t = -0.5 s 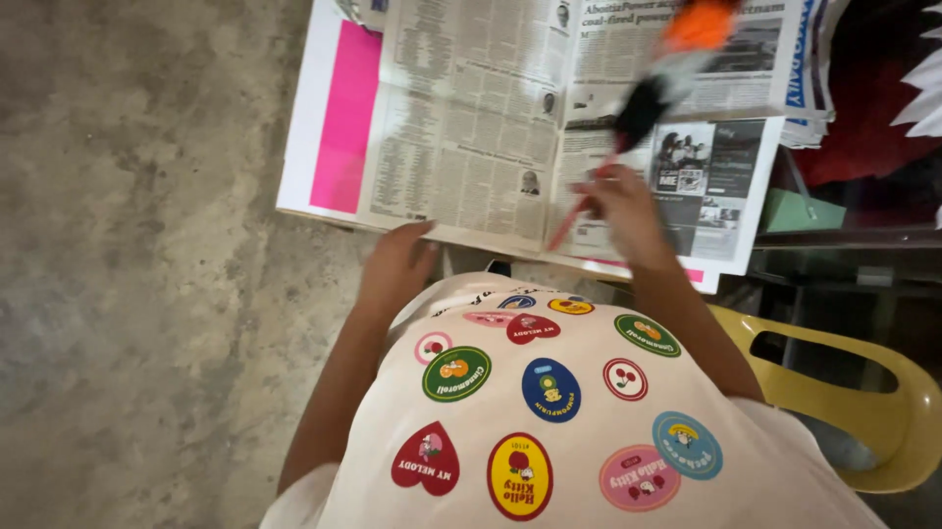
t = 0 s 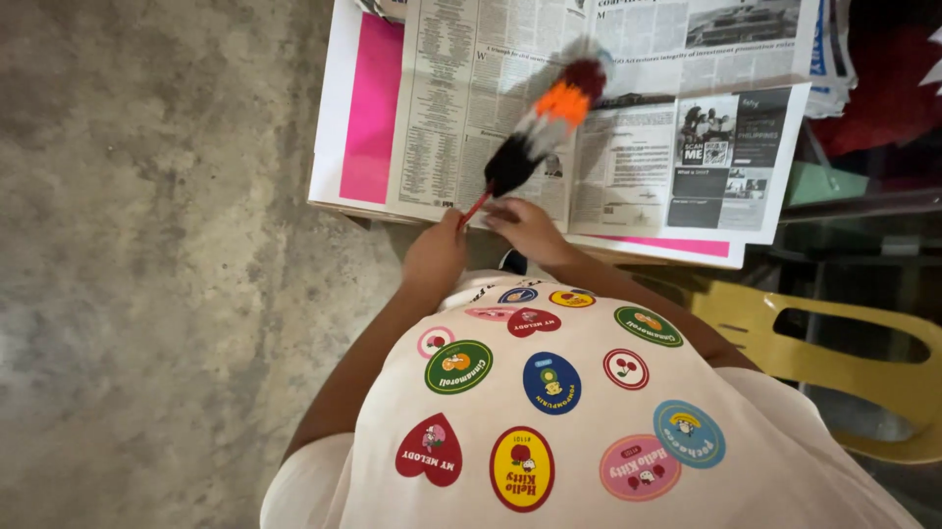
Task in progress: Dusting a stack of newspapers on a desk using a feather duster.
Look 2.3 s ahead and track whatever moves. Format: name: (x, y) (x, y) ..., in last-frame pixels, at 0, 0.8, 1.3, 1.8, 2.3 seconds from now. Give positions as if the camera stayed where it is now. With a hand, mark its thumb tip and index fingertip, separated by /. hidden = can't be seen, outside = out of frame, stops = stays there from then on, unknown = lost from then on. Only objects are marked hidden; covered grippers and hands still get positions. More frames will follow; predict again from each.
multicolored feather duster: (537, 140) (474, 201) (460, 174) (485, 82) (467, 33)
left hand: (460, 235)/(459, 231) (360, 273)/(363, 253) (339, 233)/(345, 214) (370, 145)/(377, 123) (396, 155)/(397, 148)
right hand: (488, 221)/(492, 206) (523, 226)/(535, 208) (516, 231)/(528, 204) (511, 236)/(519, 207) (489, 215)/(496, 191)

